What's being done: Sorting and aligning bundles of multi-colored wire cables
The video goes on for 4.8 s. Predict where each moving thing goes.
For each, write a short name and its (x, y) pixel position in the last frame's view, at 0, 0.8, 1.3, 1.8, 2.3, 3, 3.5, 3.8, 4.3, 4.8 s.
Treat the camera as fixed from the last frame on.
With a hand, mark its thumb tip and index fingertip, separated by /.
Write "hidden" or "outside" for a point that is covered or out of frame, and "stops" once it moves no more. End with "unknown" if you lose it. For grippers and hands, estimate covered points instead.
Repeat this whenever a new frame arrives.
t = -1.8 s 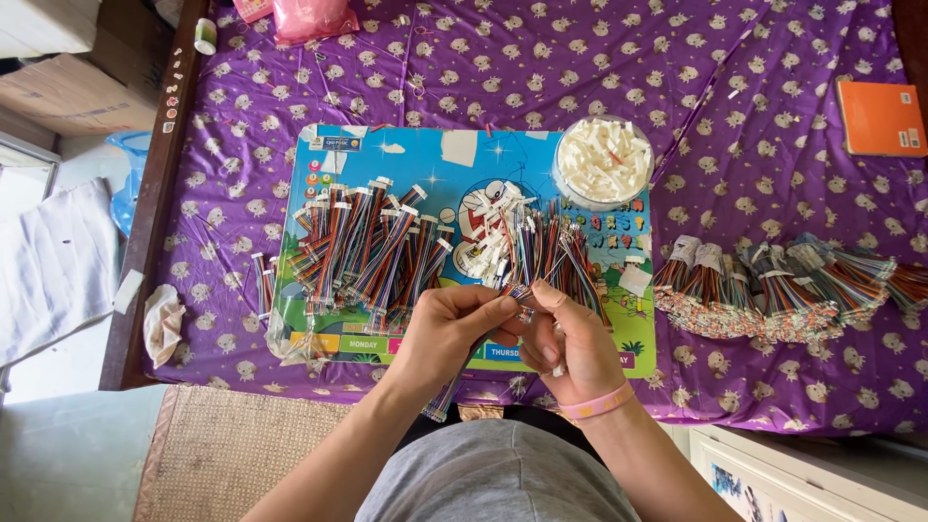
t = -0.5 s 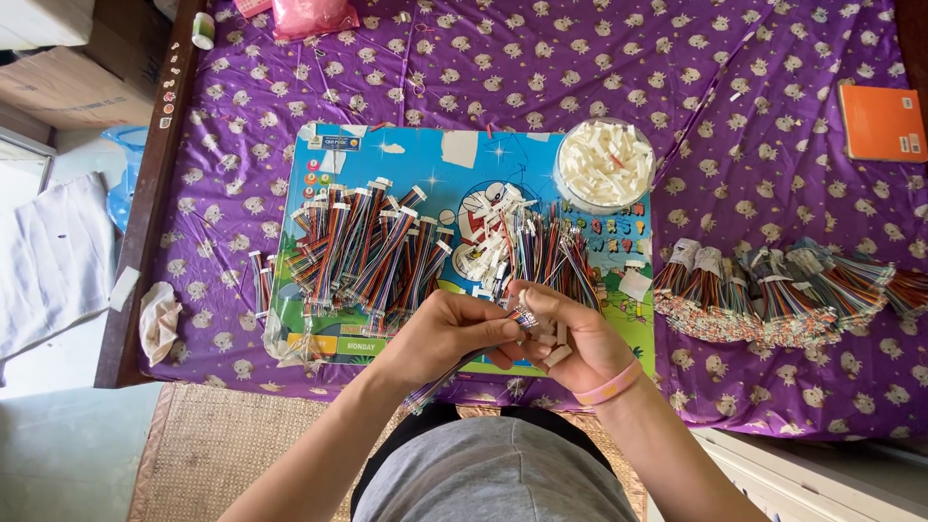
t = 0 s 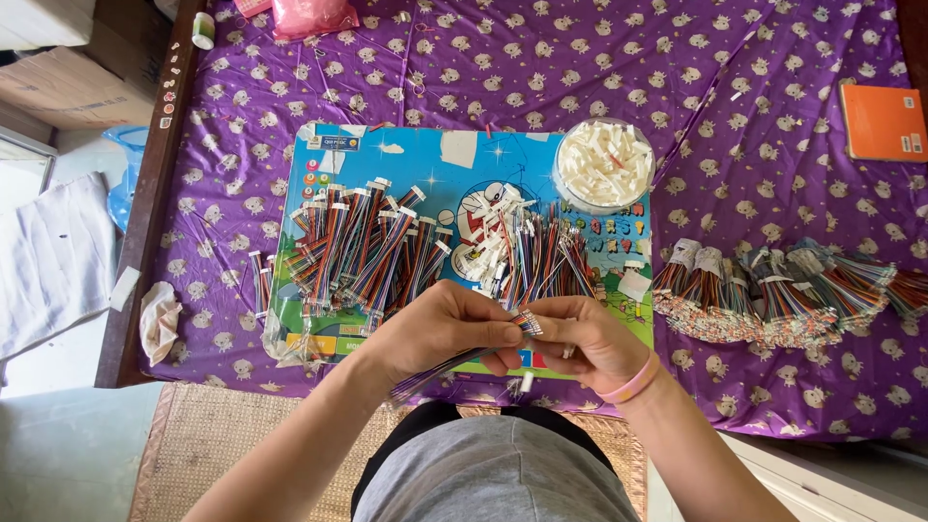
multi-colored ribbon cable: (461, 357) (451, 338) (449, 325) (446, 327) (442, 338) (445, 343) (440, 354) stops
handful of small white plastic connectors: (567, 349) (577, 332) (582, 325) (586, 334) (580, 338) (578, 342) (584, 347) (583, 348) (579, 352) (572, 323)
left hand: (523, 338)/(527, 344) (514, 329)/(519, 333) (512, 312)/(513, 320) (511, 320)/(520, 326) (509, 327)/(514, 334) (510, 340)/(513, 338) (513, 346)/(513, 350) (514, 347)/(514, 349) (515, 350)/(515, 352) (512, 339)/(510, 350)
right hand: (535, 325)/(520, 317) (548, 312)/(529, 294) (546, 301)/(528, 291) (544, 315)/(532, 305) (541, 317)/(527, 305) (535, 325)/(522, 313) (537, 330)/(526, 318) (533, 330)/(522, 319) (542, 333)/(526, 322) (522, 319)/(518, 312)

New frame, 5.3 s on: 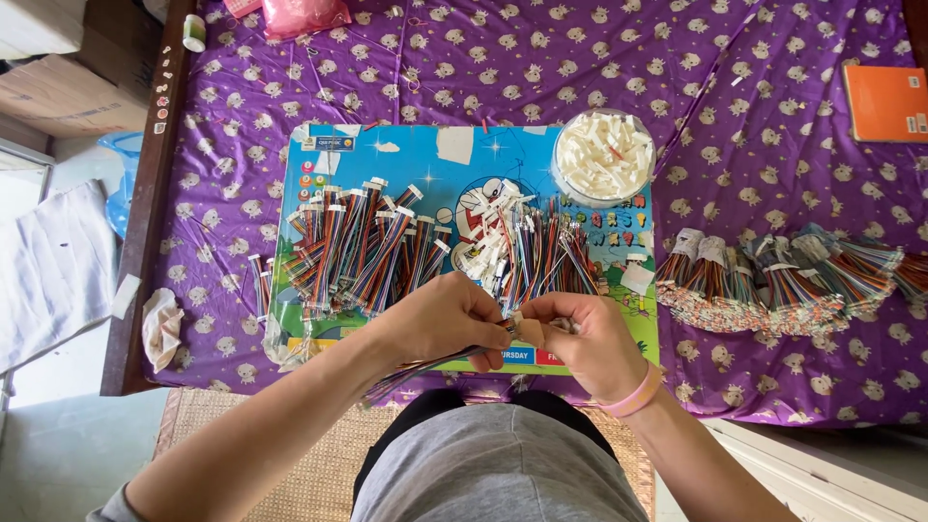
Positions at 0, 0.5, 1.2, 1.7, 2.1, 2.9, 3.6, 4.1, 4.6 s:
multi-colored ribbon cable: (442, 358) (435, 336) (439, 336) (444, 337) (446, 337) (451, 340) (474, 337) (472, 341) (464, 334)
handful of small white plastic connectors: (564, 325) hidden hidden hidden hidden hidden (593, 351) (587, 353) (585, 351)
left hand: (505, 342)/(504, 354) (491, 312)/(499, 326) (493, 318)/(499, 341) (500, 318)/(491, 347) (497, 315)/(487, 343) (501, 309)/(501, 332) (510, 287)/(521, 278) (510, 288)/(511, 295) (504, 286)/(505, 306)
right hand: (518, 327)/(515, 322) (521, 317)/(517, 308) (524, 319)/(521, 306) (523, 320)/(520, 311) (520, 317)/(518, 311) (527, 317)/(522, 307) (549, 303)/(540, 290) (543, 307)/(535, 296) (530, 303)/(526, 295)

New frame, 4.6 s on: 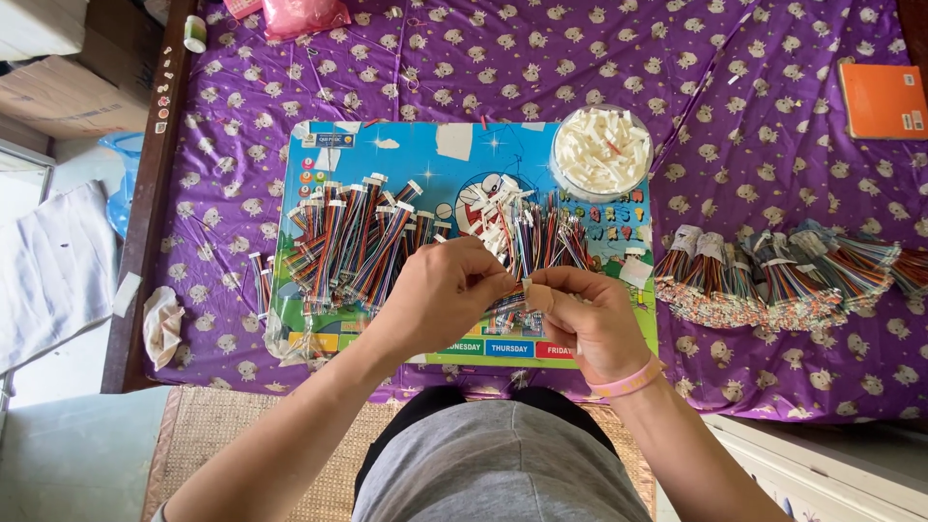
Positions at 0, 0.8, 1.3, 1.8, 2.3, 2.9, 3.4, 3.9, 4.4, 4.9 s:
multi-colored ribbon cable: (464, 313) (445, 290) (383, 232) stops
multi-colored ribbon cable: hidden hidden hidden hidden (520, 253) (509, 218) (500, 233) (489, 248) (494, 299) (489, 345)
handful of small white plastic connectors: (584, 341) (581, 338) hidden hidden hidden hidden hidden hidden hidden (605, 262)
left hand: (503, 275)/(505, 296) (513, 295)/(514, 307) (499, 288)/(486, 282) (545, 309)/(521, 304) (493, 243)/(539, 275) (540, 266)/(546, 293) (538, 269)/(544, 274) (478, 204)/(495, 214) (507, 242)/(523, 247) (537, 306)/(538, 328)
right hand: (530, 294)/(526, 286) (543, 285)/(531, 277) (578, 270)/(568, 285) (542, 300)/(543, 313) (536, 290)/(542, 309) (533, 294)/(526, 291) (534, 300)/(529, 301) (535, 322)/(530, 324) (549, 316)/(526, 322) (539, 274)/(512, 273)

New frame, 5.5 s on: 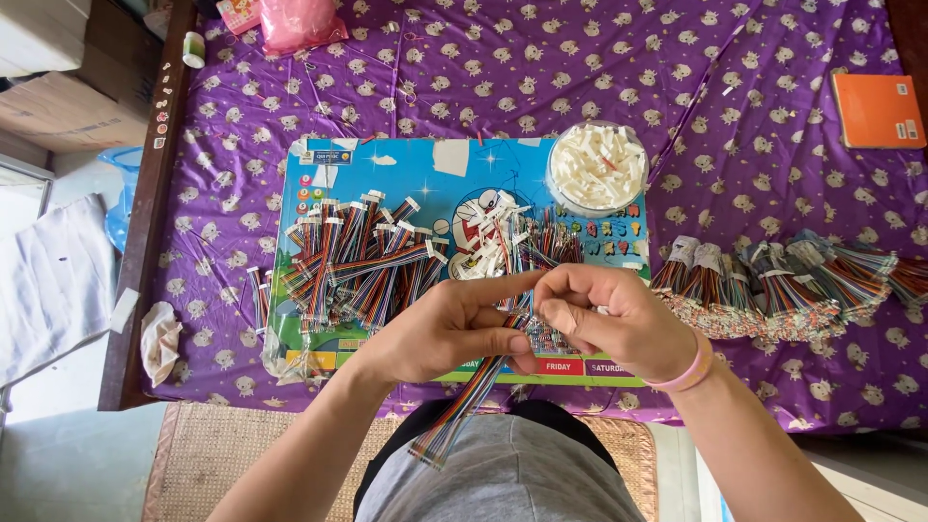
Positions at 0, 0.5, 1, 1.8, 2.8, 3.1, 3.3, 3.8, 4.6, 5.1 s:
multi-colored ribbon cable: (477, 383) (477, 377) (472, 370) (477, 366) (477, 374) (478, 379) (473, 379) (463, 350) (451, 349) (469, 364)
handful of small white plastic connectors: (603, 310) hidden hidden (572, 364) (572, 361) (572, 339) (565, 347) (550, 367) (551, 326) (549, 336)
left hand: (525, 347)/(547, 280) (529, 344)/(538, 242) (525, 332)/(531, 232) (532, 313)/(527, 328) (527, 313)/(527, 330) (520, 316)/(528, 330) (534, 316)/(523, 346) (510, 303)/(516, 320) (492, 311)/(503, 319) (518, 330)/(525, 343)
right hand: (545, 309)/(531, 321) (545, 300)/(523, 315) (544, 295)/(529, 295) (526, 285)/(505, 287) (533, 277)/(548, 345) (542, 264)/(562, 350) (506, 291)/(497, 286) (523, 254)/(519, 332) (543, 307)/(524, 286) (528, 312)/(511, 295)

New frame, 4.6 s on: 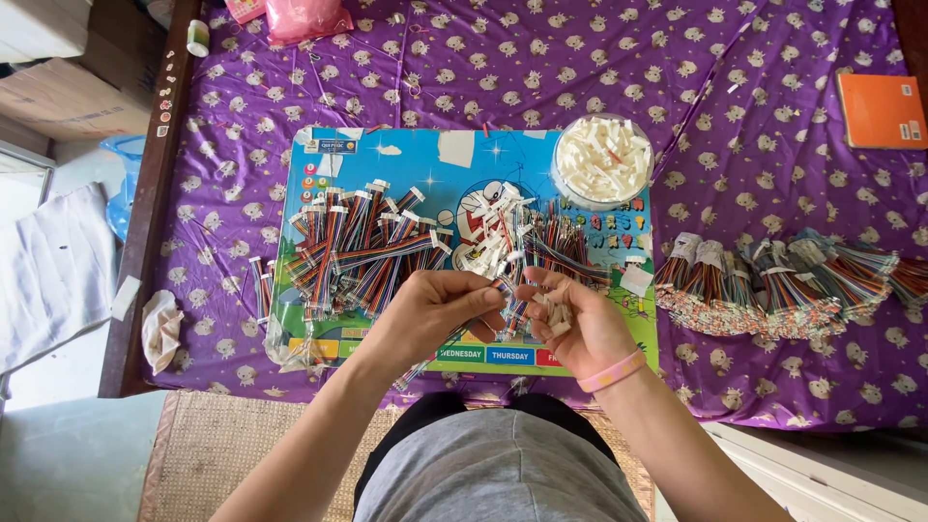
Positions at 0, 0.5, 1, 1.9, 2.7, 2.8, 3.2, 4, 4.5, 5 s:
multi-colored ribbon cable: (457, 334) (473, 347) (467, 337) (445, 330) (443, 327) (438, 324) (434, 315) (436, 305) (437, 298) (375, 253)
handful of small white plastic connectors: (555, 315) (553, 325) (552, 323) (584, 328) (587, 332) (584, 334) hidden hidden hidden hidden
left hand: (498, 296)/(509, 305) (524, 316)/(531, 329) (528, 310)/(534, 322) (511, 320)/(513, 326) (508, 314)/(509, 324) (507, 311)/(507, 324) (503, 316)/(503, 329) (500, 302)/(500, 325) (490, 292)/(500, 312) (406, 238)/(408, 222)
right hand: (547, 296)/(529, 275) (532, 301)/(516, 284) (536, 290)/(516, 285) (541, 307)/(521, 287) (537, 306)/(522, 291) (536, 308)/(524, 297) (521, 313)/(516, 306) (518, 304)/(514, 299) (524, 303)/(520, 295) (604, 250)/(607, 263)

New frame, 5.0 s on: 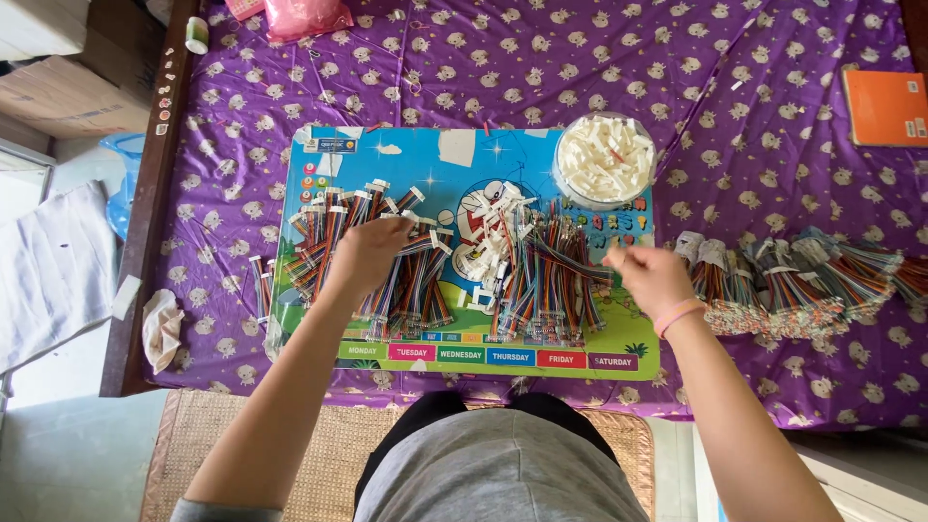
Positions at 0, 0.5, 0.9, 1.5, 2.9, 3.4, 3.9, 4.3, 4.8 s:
multi-colored ribbon cable: (568, 262) (572, 264) (583, 271) (562, 253) (490, 255) (480, 277) (489, 363) (493, 360) (481, 349)
left hand: (406, 240)/(408, 224) (494, 286)/(498, 286) (529, 304)/(535, 306) (546, 284)/(545, 289) (473, 206)/(489, 200) (463, 210)/(481, 206) (545, 293)/(538, 315) (547, 301)/(543, 326) (540, 300)/(537, 325)
right hand: (606, 253)/(609, 265) (611, 286)/(604, 273) (601, 296)/(591, 290) (548, 305)/(550, 312) (525, 330)/(548, 360) (509, 355)/(488, 365) (529, 270)/(519, 274) (535, 265)/(526, 287) (531, 260)/(512, 284)

